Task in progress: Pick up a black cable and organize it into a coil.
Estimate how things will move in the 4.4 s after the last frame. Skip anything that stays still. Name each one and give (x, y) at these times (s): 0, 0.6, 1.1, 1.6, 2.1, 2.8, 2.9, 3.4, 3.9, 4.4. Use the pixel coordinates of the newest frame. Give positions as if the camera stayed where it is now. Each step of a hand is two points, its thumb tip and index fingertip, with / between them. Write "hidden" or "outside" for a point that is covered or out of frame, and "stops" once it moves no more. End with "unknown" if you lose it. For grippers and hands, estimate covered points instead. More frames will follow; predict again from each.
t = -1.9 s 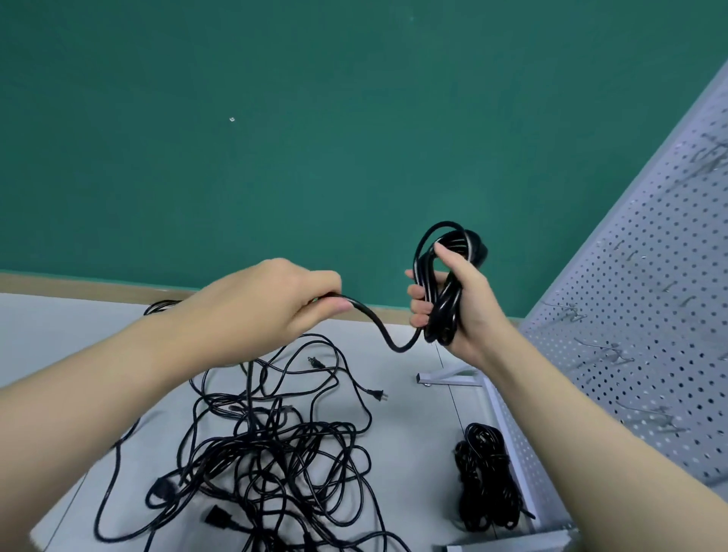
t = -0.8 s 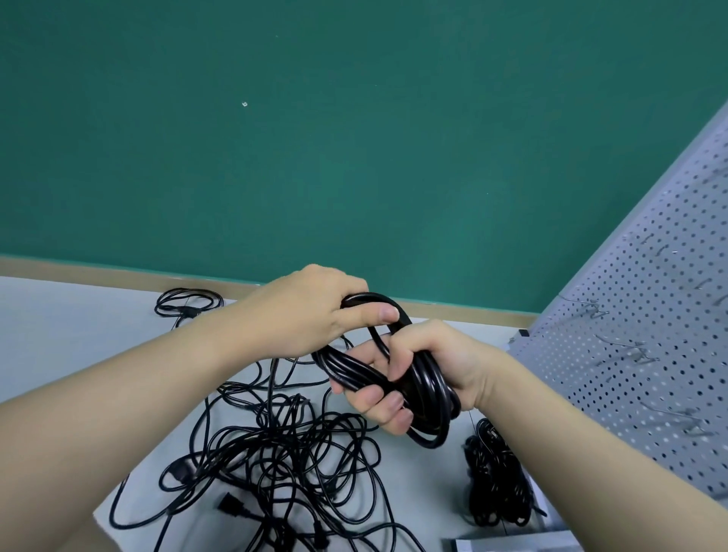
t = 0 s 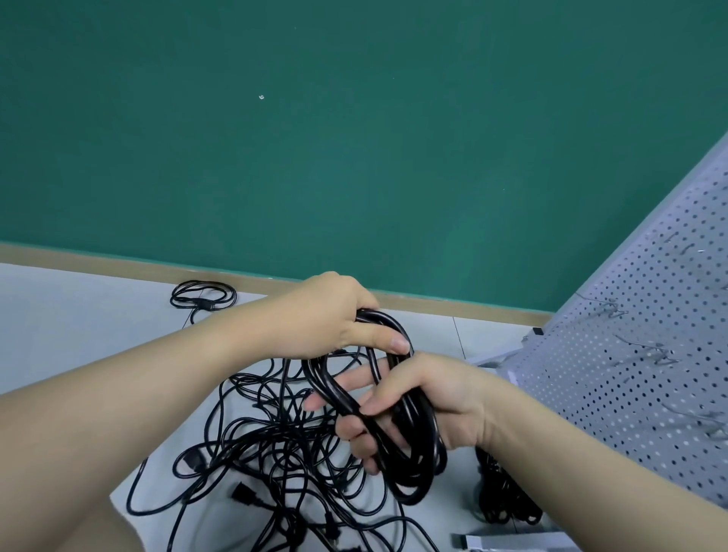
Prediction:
long black power cable: (392, 410) (484, 317) (512, 286) (490, 294) (467, 302) (454, 296) (453, 296) (525, 270) (516, 279) (442, 326)
left hand: (412, 344)/(356, 344) (354, 346)/(332, 391) (384, 279)/(341, 308) (394, 286)/(395, 302) (366, 244)/(394, 200) (397, 304)/(420, 309) (401, 311)/(408, 337) (394, 337)/(354, 390) (414, 289)/(400, 306) (446, 297)/(392, 309)
right hand: (359, 418)/(313, 412) (443, 297)/(430, 285) (476, 288)/(458, 265) (456, 295)/(426, 268) (425, 313)/(387, 282) (414, 311)/(391, 275) (413, 306)/(398, 281) (496, 260)/(493, 249) (481, 285)/(466, 266) (396, 358)/(375, 335)

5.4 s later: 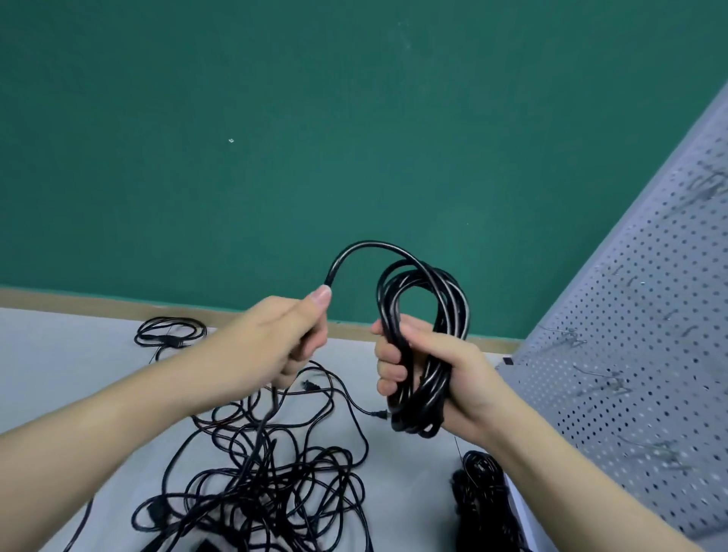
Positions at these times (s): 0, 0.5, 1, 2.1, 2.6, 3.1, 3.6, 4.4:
long black power cable: (430, 341) (414, 345) (418, 340) (529, 303) (402, 337) (379, 368) (445, 335) (396, 345)
left hand: (337, 282)/(304, 349) (361, 330)/(354, 403) (385, 339)/(372, 440) (352, 397)/(308, 427) (367, 338)/(350, 361) (376, 336)/(313, 330) (338, 327)/(327, 388) (348, 297)/(320, 350)
right hand: (392, 338)/(370, 328) (368, 365)/(344, 328) (386, 361)/(352, 321) (499, 306)/(499, 278) (373, 302)/(367, 332) (357, 391)/(319, 373) (433, 327)/(394, 302) (360, 362)/(352, 337)

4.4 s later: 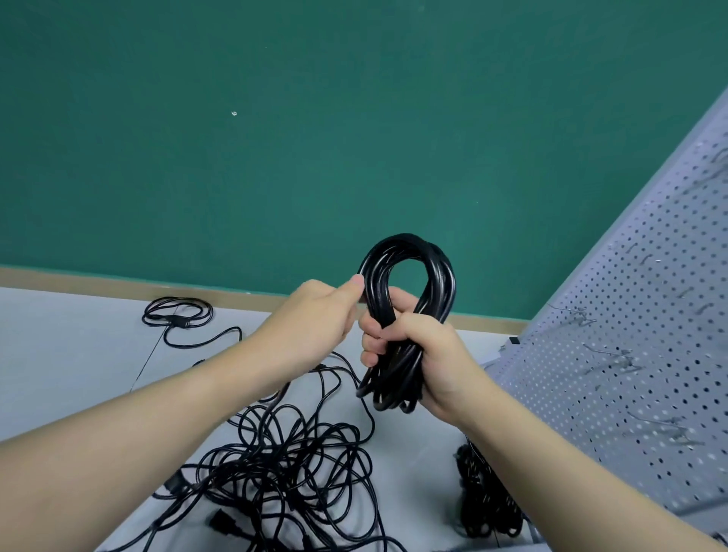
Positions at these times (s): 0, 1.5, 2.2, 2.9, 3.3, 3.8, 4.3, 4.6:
long black power cable: (412, 321) (448, 294) (475, 290) (391, 392) (385, 390) (430, 330) (409, 333) (422, 315)
left hand: (361, 273)/(334, 325) (391, 316)/(362, 359) (363, 292)/(342, 313) (401, 339)/(344, 325) (379, 304)/(300, 295) (346, 283)/(321, 320) (353, 317)/(371, 354) (358, 318)/(368, 360)
right hand: (376, 338)/(366, 313) (428, 297)/(401, 263) (452, 258)/(429, 272) (378, 404)/(321, 396) (369, 395)/(295, 393) (420, 327)/(346, 299) (390, 353)/(357, 305) (401, 330)/(367, 298)

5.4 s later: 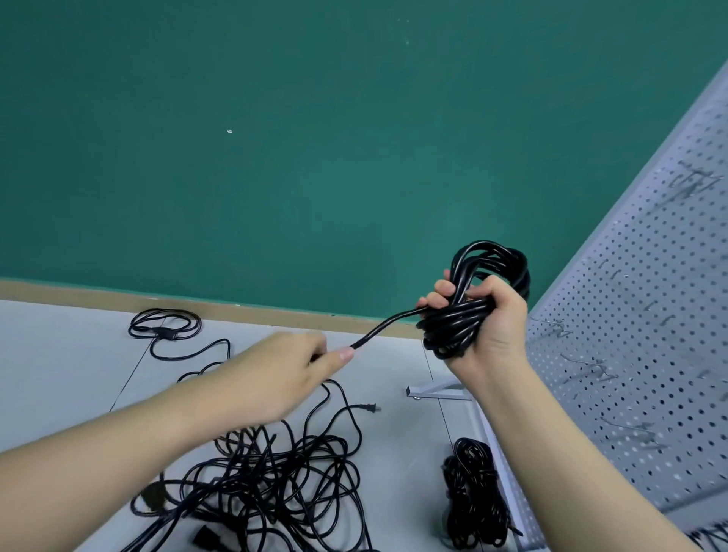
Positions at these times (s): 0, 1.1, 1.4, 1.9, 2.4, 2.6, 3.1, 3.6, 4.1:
long black power cable: (472, 298) (460, 302) (495, 290) (449, 304) (421, 340) (444, 330) (402, 386) (413, 346) (403, 342)
left hand: (352, 347)/(315, 374) (331, 277)/(324, 299) (334, 337)/(312, 363) (383, 321)/(348, 368) (405, 297)/(376, 302) (371, 302)/(364, 326) (384, 280)/(344, 289) (334, 280)/(347, 324) (360, 332)/(352, 381)
right hand: (460, 290)/(445, 273) (453, 285)/(439, 273) (488, 271)/(467, 256) (428, 293)/(394, 281) (395, 359)/(380, 335) (432, 335)/(401, 313) (380, 406)/(334, 390) (406, 354)/(358, 325) (389, 355)/(341, 321)

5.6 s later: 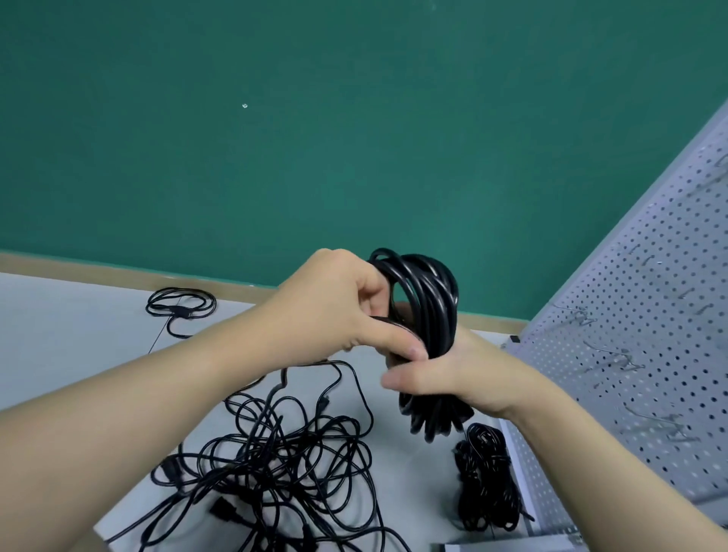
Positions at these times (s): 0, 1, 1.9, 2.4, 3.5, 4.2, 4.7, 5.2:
long black power cable: (430, 336) (438, 326) (440, 307) (481, 297) (572, 270) (432, 337) (397, 382) (434, 316)
left hand: (427, 356)/(367, 334) (377, 243)/(348, 306) (405, 251)/(364, 339) (368, 251)/(376, 288) (384, 310)/(345, 336) (426, 301)/(373, 302) (400, 280)/(358, 275) (349, 243)/(339, 286)
right hand: (385, 377)/(403, 365) (416, 347)/(370, 317) (398, 331)/(393, 319) (453, 300)/(425, 264) (558, 255)/(532, 238) (405, 320)/(365, 336) (384, 399)/(333, 378) (419, 324)/(372, 293)

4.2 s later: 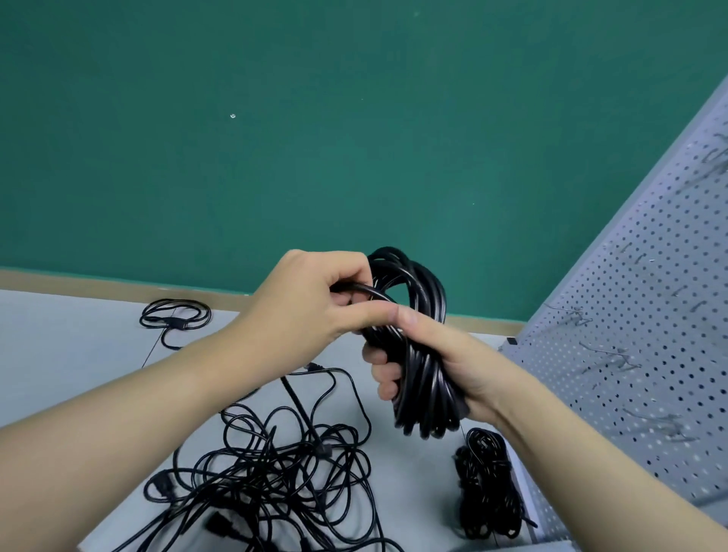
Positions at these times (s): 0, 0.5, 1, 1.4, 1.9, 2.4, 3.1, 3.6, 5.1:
long black power cable: (416, 344) (382, 391) (419, 322) (410, 332) (428, 316) (423, 335) (385, 363) (392, 337) (397, 313)
left hand: (409, 307)/(357, 309) (382, 287)/(341, 282) (333, 250)/(325, 294) (340, 340)/(369, 343) (379, 348)/(365, 368) (342, 340)/(310, 344) (351, 338)/(334, 358) (361, 342)/(351, 370) (368, 277)/(370, 315)
right hand: (386, 327)/(352, 344) (368, 408)/(318, 388) (400, 331)/(355, 300) (378, 333)/(362, 306) (396, 301)/(378, 282) (382, 371)/(403, 363) (352, 420)/(313, 384) (362, 356)/(369, 326) (366, 327)/(374, 284)

